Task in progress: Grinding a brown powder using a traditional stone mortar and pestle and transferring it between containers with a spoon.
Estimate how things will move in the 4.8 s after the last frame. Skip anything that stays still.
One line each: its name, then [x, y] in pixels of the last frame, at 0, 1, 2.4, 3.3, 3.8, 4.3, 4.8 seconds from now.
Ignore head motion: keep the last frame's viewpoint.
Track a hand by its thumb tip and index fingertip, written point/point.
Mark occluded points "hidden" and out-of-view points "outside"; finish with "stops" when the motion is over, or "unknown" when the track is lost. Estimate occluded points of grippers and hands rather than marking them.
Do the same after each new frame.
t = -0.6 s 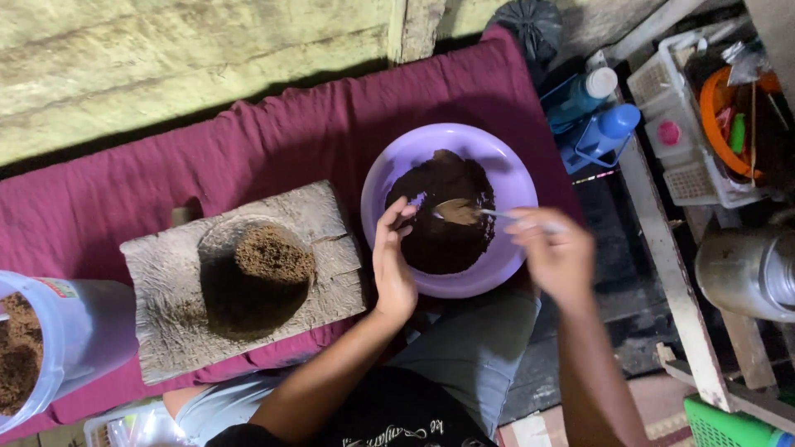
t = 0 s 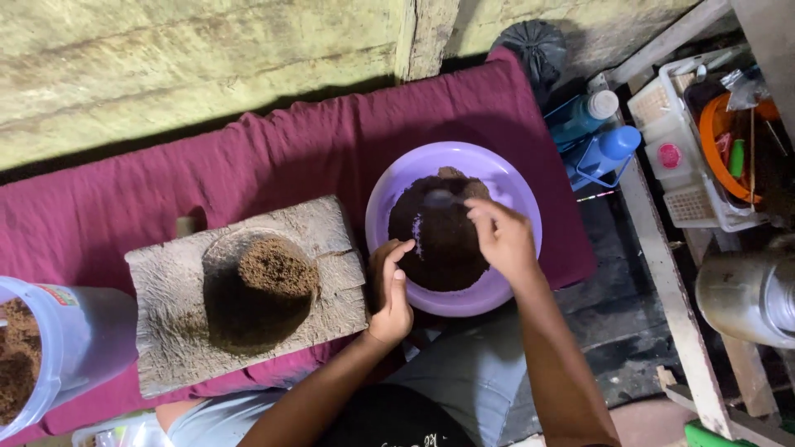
metal spoon: [467, 205] [500, 203] [486, 229] [308, 254] [239, 334] [254, 247] [291, 253]
left hand: [392, 270]/[412, 245] [390, 268]/[411, 242] [390, 260]/[397, 228] [151, 297]/[174, 244] [132, 299]/[141, 257] [129, 300]/[138, 261] [131, 302]/[136, 262]
right hand: [476, 213]/[467, 206] [511, 221]/[498, 210] [497, 237]/[488, 232] [329, 244]/[318, 243] [250, 334]/[247, 344] [283, 258]/[263, 253] [294, 244]/[290, 245]

